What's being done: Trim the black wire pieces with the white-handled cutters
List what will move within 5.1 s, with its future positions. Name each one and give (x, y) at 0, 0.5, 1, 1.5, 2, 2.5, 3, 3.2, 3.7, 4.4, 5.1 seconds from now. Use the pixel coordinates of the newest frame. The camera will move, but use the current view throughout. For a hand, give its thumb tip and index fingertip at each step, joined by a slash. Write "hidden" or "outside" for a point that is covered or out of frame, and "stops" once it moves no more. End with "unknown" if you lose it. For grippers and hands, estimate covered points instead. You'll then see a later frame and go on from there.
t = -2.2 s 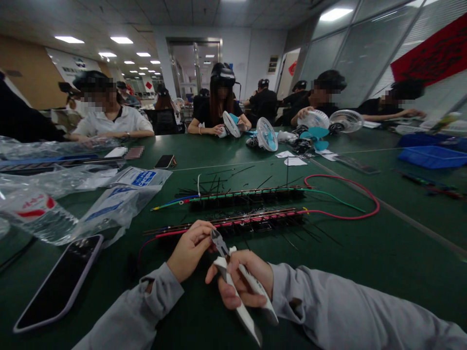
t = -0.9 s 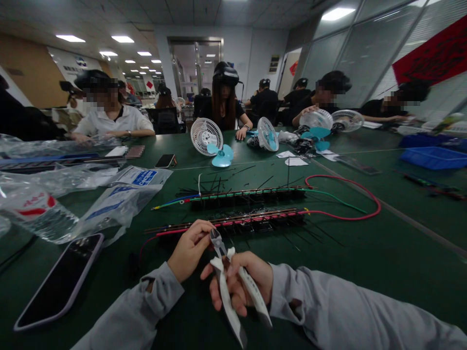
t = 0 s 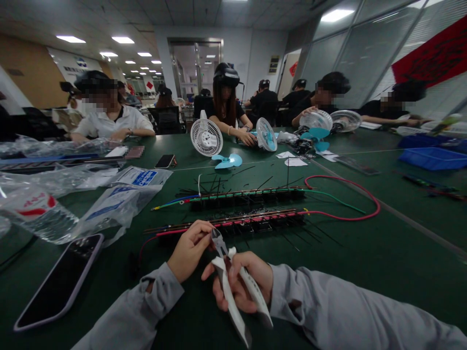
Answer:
right hand: (232, 270)/(203, 275) (233, 270)/(200, 276) (230, 270)/(201, 274) (230, 269)/(202, 278) (229, 271)/(200, 276) (229, 268)/(203, 276) (230, 269)/(213, 277) (229, 271)/(212, 280) (232, 271)/(201, 274) (230, 270)/(202, 278) (230, 269)/(208, 276)

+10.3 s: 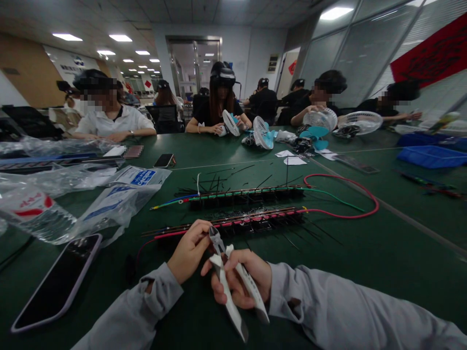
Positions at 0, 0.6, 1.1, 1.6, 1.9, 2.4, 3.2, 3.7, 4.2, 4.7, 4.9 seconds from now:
right hand: (228, 265)/(202, 270) (229, 263)/(204, 272) (229, 264)/(203, 275) (231, 267)/(202, 275) (231, 266)/(200, 273) (229, 266)/(200, 272) (228, 267)/(208, 274) (228, 268)/(210, 279) (231, 268)/(200, 272) stops

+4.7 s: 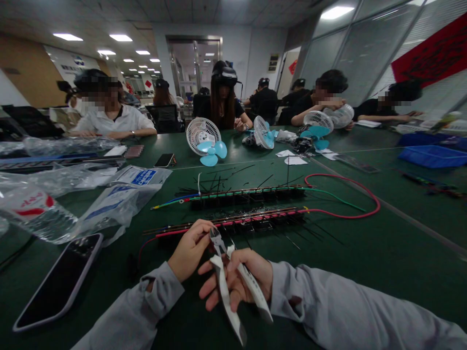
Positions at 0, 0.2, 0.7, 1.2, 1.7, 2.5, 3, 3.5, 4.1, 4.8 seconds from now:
right hand: (230, 268)/(200, 273) (228, 267)/(201, 275) (229, 266)/(207, 273) (229, 266)/(207, 275) (232, 270)/(200, 271) (227, 269)/(201, 274) (229, 264)/(205, 273) (229, 268)/(211, 275) (232, 267)/(203, 275) (230, 269)/(203, 271)

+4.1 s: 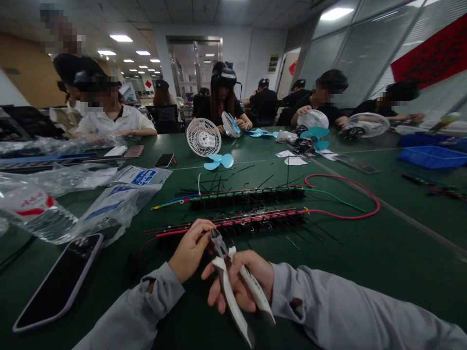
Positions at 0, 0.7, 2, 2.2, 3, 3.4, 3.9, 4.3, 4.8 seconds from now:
right hand: (233, 268)/(203, 276) (231, 269)/(203, 272) (229, 266)/(203, 270) (229, 265)/(202, 273) (227, 265)/(204, 273) (230, 265)/(208, 274) (229, 265)/(208, 273) (230, 263)/(206, 269) (233, 263)/(205, 264)

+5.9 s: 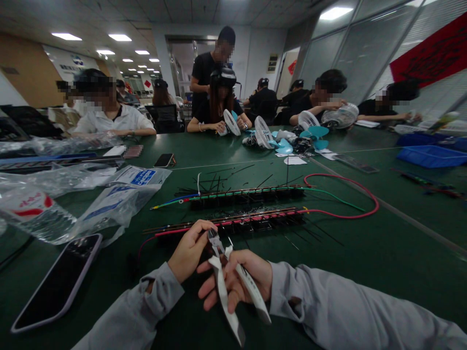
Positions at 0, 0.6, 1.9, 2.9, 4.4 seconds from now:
left hand: (211, 229)/(217, 231) (211, 230)/(217, 231) (211, 231)/(217, 232) (213, 231)/(216, 228) (214, 230)/(205, 227)
right hand: (228, 267)/(199, 271) (223, 263)/(204, 271) (220, 256)/(209, 275) (225, 256)/(206, 272) (226, 257)/(206, 269)

